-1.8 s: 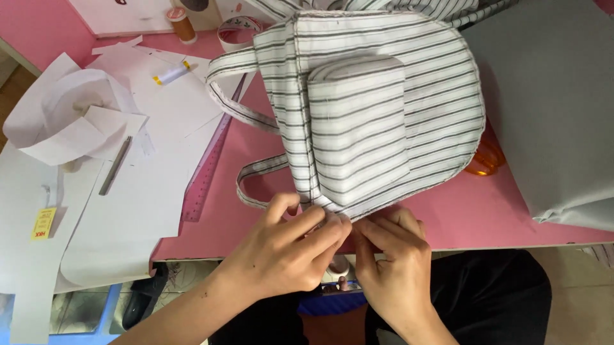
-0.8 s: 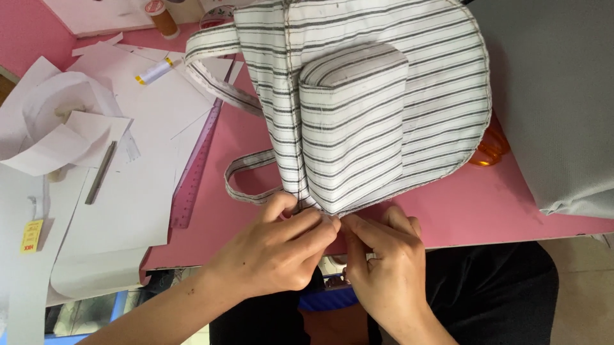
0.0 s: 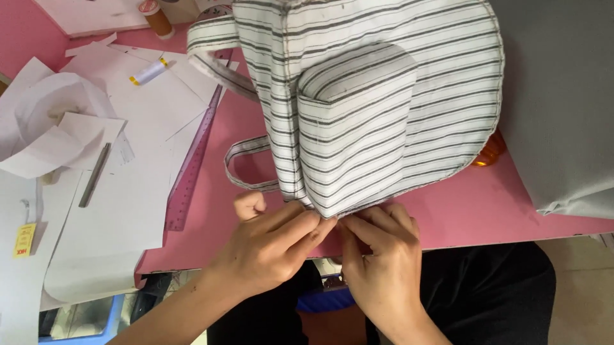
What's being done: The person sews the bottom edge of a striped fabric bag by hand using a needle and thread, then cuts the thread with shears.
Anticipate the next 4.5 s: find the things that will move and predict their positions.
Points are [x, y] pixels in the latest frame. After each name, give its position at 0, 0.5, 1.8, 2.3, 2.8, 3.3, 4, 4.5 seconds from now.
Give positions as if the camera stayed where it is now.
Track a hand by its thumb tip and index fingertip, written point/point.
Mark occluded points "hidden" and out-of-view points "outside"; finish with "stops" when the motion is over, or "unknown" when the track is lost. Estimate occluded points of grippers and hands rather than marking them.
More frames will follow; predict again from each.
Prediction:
striped fabric backpack: [369, 101] [378, 100] [369, 99] [387, 103] [357, 92] [328, 109] stops
sewing needle with white thread: hidden hidden hidden hidden hidden [384, 159] [341, 174] [321, 204]
left hand: [312, 213]/[329, 218] [314, 206]/[329, 213] [289, 214]/[302, 237] [298, 212]/[310, 231] [305, 199]/[334, 210] [292, 178]/[315, 186] [308, 179]/[312, 176] [308, 183]/[310, 174]
right hand: [351, 225]/[335, 219] [338, 225]/[336, 219] [338, 219]/[340, 215] [340, 221]/[338, 216] [345, 214]/[351, 201] [398, 160]/[400, 151] [364, 180]/[346, 176] [334, 200]/[329, 197]

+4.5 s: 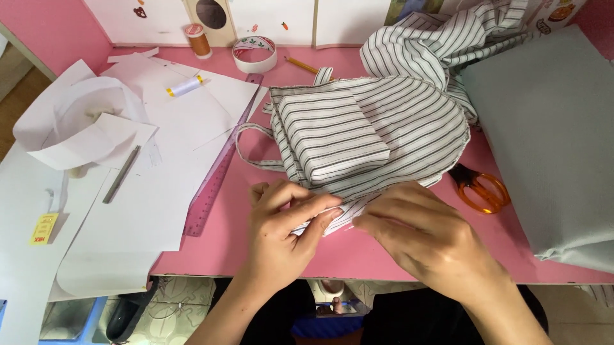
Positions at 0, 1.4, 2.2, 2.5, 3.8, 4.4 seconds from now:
sewing needle with white thread: [349, 227] [334, 274] [452, 177] [367, 207] [342, 199] [342, 196]
left hand: [335, 206]/[338, 199] [331, 197]/[332, 190] [285, 186]/[264, 236] [334, 201]/[338, 194] [329, 190]/[335, 189] [327, 194]/[333, 188]
right hand: [361, 224]/[358, 221] [341, 281]/[334, 293] [453, 193]/[455, 183] [370, 217]/[366, 208] [347, 213]/[335, 205] [348, 206]/[331, 202]

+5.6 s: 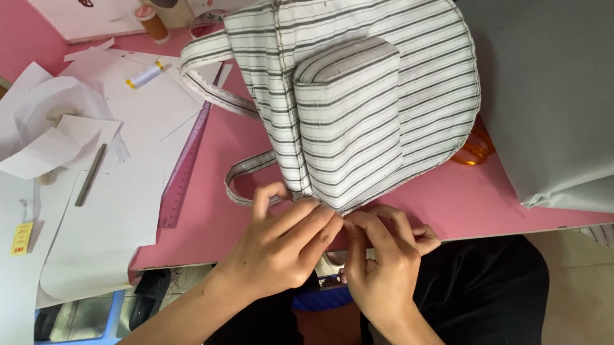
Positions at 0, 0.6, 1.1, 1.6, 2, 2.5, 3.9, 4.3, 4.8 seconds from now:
striped fabric backpack: [363, 98] [384, 100] [375, 92] [377, 95] [384, 100] [382, 92] [382, 95] [386, 92] [377, 90]
left hand: [325, 220]/[330, 221] [337, 215]/[344, 214] [333, 200]/[336, 210] [333, 206]/[335, 211] [332, 202]/[339, 213] [328, 200]/[341, 208] [302, 209]/[321, 227] [305, 207]/[324, 220] [311, 209]/[324, 213]
right hand: [357, 223]/[348, 221] [358, 217]/[350, 212] [354, 218]/[346, 216] [359, 224]/[344, 211] [358, 221]/[342, 208] [345, 213]/[344, 209] [342, 213]/[349, 235] [343, 210]/[344, 206] [338, 215]/[333, 203]

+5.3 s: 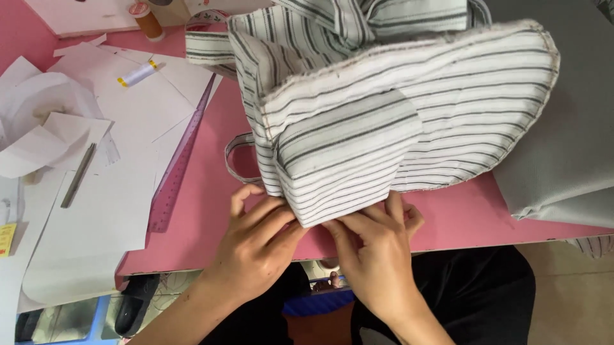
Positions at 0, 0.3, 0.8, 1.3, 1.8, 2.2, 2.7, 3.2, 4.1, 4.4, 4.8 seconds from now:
striped fabric backpack: [384, 110] [384, 117] [381, 117] [369, 97] [332, 113] [328, 115] [327, 113] [326, 114] stops
sewing needle with white thread: hidden hidden hidden [344, 236] [362, 174] hidden hidden hidden [276, 287] [304, 241] [341, 179]
left hand: [299, 215]/[308, 222] [302, 215]/[310, 218] [303, 223]/[313, 225] [292, 209]/[305, 208] [284, 177]/[289, 168] [279, 177]/[285, 171] [274, 175]/[283, 171] [269, 175]/[278, 168] [274, 174]/[278, 171] [239, 177]/[243, 180] [236, 184]/[187, 233]
right hand: [327, 221]/[327, 219] [328, 218]/[323, 225] [331, 233]/[320, 227] [379, 254]/[363, 246] [383, 180]/[377, 171] [355, 191]/[337, 192] [324, 196]/[310, 186] [301, 215]/[295, 208] [273, 290]/[266, 295] [317, 238]/[302, 230] [344, 198]/[341, 206]

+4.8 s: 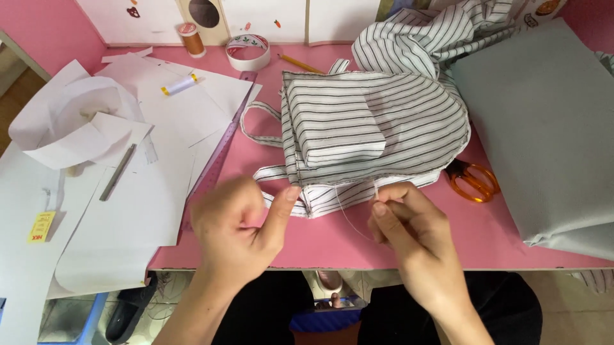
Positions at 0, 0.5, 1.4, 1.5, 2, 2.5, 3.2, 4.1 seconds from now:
striped fabric backpack: [369, 137] [369, 137] [369, 136] [369, 137] [369, 136] [371, 135] [365, 135] [415, 147]
sewing needle with white thread: [376, 193] [336, 195] [335, 194] [334, 194] [334, 196] [336, 196] hidden hidden
left hand: [290, 188]/[245, 227] [317, 189]/[316, 180] [317, 186]/[317, 184] [317, 186]/[317, 184] [314, 187]/[316, 182] [314, 184]/[320, 186] [338, 221]/[341, 213] [368, 242]/[373, 232]
right hand: [378, 210]/[374, 217] [340, 209]/[334, 216] [338, 205]/[322, 199] [338, 202]/[323, 199] [338, 203]/[322, 196] [340, 204]/[325, 209] [350, 230]/[352, 233] [379, 245]/[374, 248]

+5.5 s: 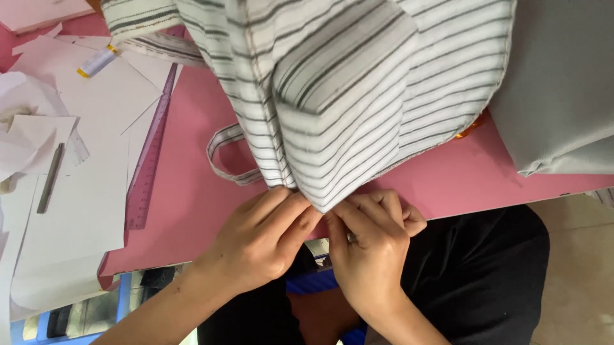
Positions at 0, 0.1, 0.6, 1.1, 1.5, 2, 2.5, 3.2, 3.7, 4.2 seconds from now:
striped fabric backpack: [365, 81] [370, 77] [365, 75] [354, 56] [338, 48] [345, 58] [349, 53] [289, 59] [284, 62] [282, 71]
sewing needle with white thread: hidden hidden hidden hidden hidden hidden hidden [285, 197] [306, 199] [281, 285]
left hand: [312, 207]/[316, 203] [305, 204]/[309, 209] [288, 201]/[303, 212] [285, 208]/[297, 205] [285, 206]/[285, 198] [268, 205]/[284, 204] [274, 200]/[284, 188] [253, 189]/[256, 179] [246, 171]/[248, 161] [231, 155]/[238, 147]
right hand: [330, 203]/[325, 207] [326, 205]/[326, 207] [330, 209]/[326, 208] [319, 193]/[327, 203] [310, 195]/[311, 192] [311, 205]/[313, 201] [327, 206]/[321, 211] [294, 209]/[285, 198] [304, 229]/[310, 170] [299, 292]/[276, 282]

